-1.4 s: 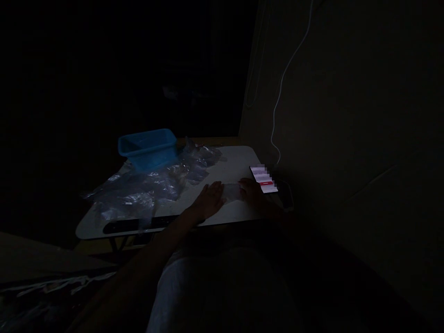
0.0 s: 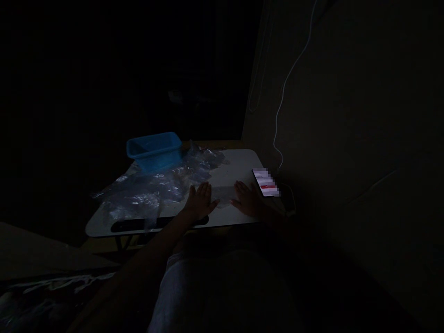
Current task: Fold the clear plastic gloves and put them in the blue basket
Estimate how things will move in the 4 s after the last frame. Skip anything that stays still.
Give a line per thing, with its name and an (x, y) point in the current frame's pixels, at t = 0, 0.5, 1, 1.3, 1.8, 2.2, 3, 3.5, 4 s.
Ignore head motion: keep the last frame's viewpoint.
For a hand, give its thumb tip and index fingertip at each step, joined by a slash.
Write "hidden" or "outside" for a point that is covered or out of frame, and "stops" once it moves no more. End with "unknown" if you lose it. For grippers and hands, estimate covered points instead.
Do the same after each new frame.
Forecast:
left hand: (217, 200)/(211, 187) (236, 194)/(234, 186) (229, 195)/(225, 187) (221, 197)/(219, 187) (215, 197)/(212, 186) (215, 197)/(211, 185) (214, 197)/(209, 186) (213, 194)/(208, 183) (235, 194)/(230, 187)

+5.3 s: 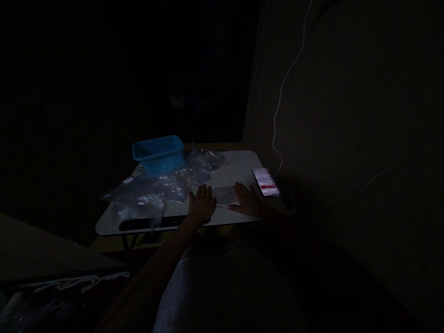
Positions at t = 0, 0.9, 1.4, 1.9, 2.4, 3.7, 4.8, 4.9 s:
clear plastic glove: (224, 196) (226, 196) (225, 194) (228, 186) (226, 168) (221, 196) (224, 193) (224, 193)
left hand: (215, 197)/(210, 187) (214, 199)/(212, 186) (212, 192)/(211, 182) (222, 182)/(222, 183) (218, 171)/(220, 168) (211, 206)/(214, 204) (219, 207)/(220, 196) (221, 210)/(222, 197)
right hand: (228, 208)/(232, 188) (237, 193)/(236, 191) (234, 186)/(236, 186) (232, 187)/(238, 187) (234, 166)/(233, 167) (232, 205)/(227, 205) (232, 197)/(229, 183) (232, 196)/(229, 184)

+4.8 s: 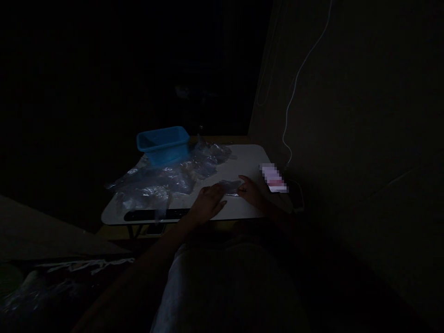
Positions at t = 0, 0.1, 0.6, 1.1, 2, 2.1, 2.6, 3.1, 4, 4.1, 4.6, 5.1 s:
left hand: (224, 202)/(225, 190) (226, 204)/(228, 192) (226, 205)/(228, 193) (222, 206)/(229, 199) (224, 199)/(226, 187) (223, 195)/(225, 183) stops
right hand: (237, 191)/(235, 177) (238, 191)/(235, 178) (241, 191)/(238, 188) (240, 189)/(237, 189) (239, 189)/(234, 190) (239, 189)/(233, 190) (239, 190)/(234, 191) (226, 199)/(224, 185) (224, 205)/(227, 186) (224, 205)/(228, 186) (233, 203)/(238, 184) (227, 205)/(226, 184)

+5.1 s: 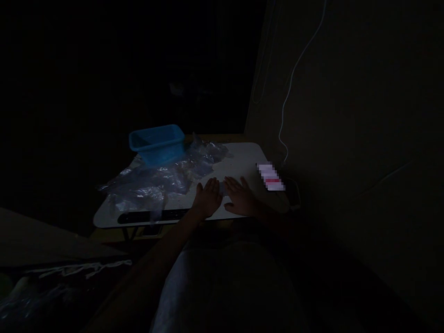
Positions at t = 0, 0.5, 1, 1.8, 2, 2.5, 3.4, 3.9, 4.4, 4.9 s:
left hand: (221, 193)/(219, 182) (220, 194)/(220, 182) (221, 194)/(220, 182) (228, 190)/(229, 178) (236, 188)/(233, 179) (236, 189)/(231, 181) (233, 188)/(230, 181) (222, 191)/(222, 180) stops

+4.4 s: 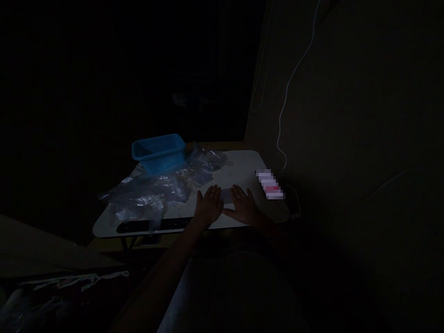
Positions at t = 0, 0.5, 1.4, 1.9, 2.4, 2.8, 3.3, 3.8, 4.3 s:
right hand: (223, 210)/(230, 190) (227, 210)/(229, 193) (235, 215)/(239, 200) (225, 210)/(227, 192) (222, 214)/(225, 194) stops

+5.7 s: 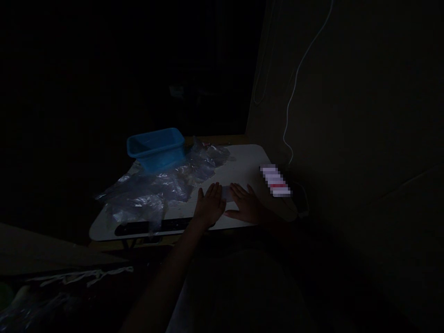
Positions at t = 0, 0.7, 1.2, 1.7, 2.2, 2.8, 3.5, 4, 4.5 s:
right hand: (225, 213)/(228, 189) (227, 211)/(228, 188) (230, 206)/(233, 187) (225, 212)/(225, 190) (227, 210)/(229, 188) (229, 208)/(230, 187) (226, 209)/(228, 188) (235, 204)/(236, 187) (239, 198)/(237, 200)

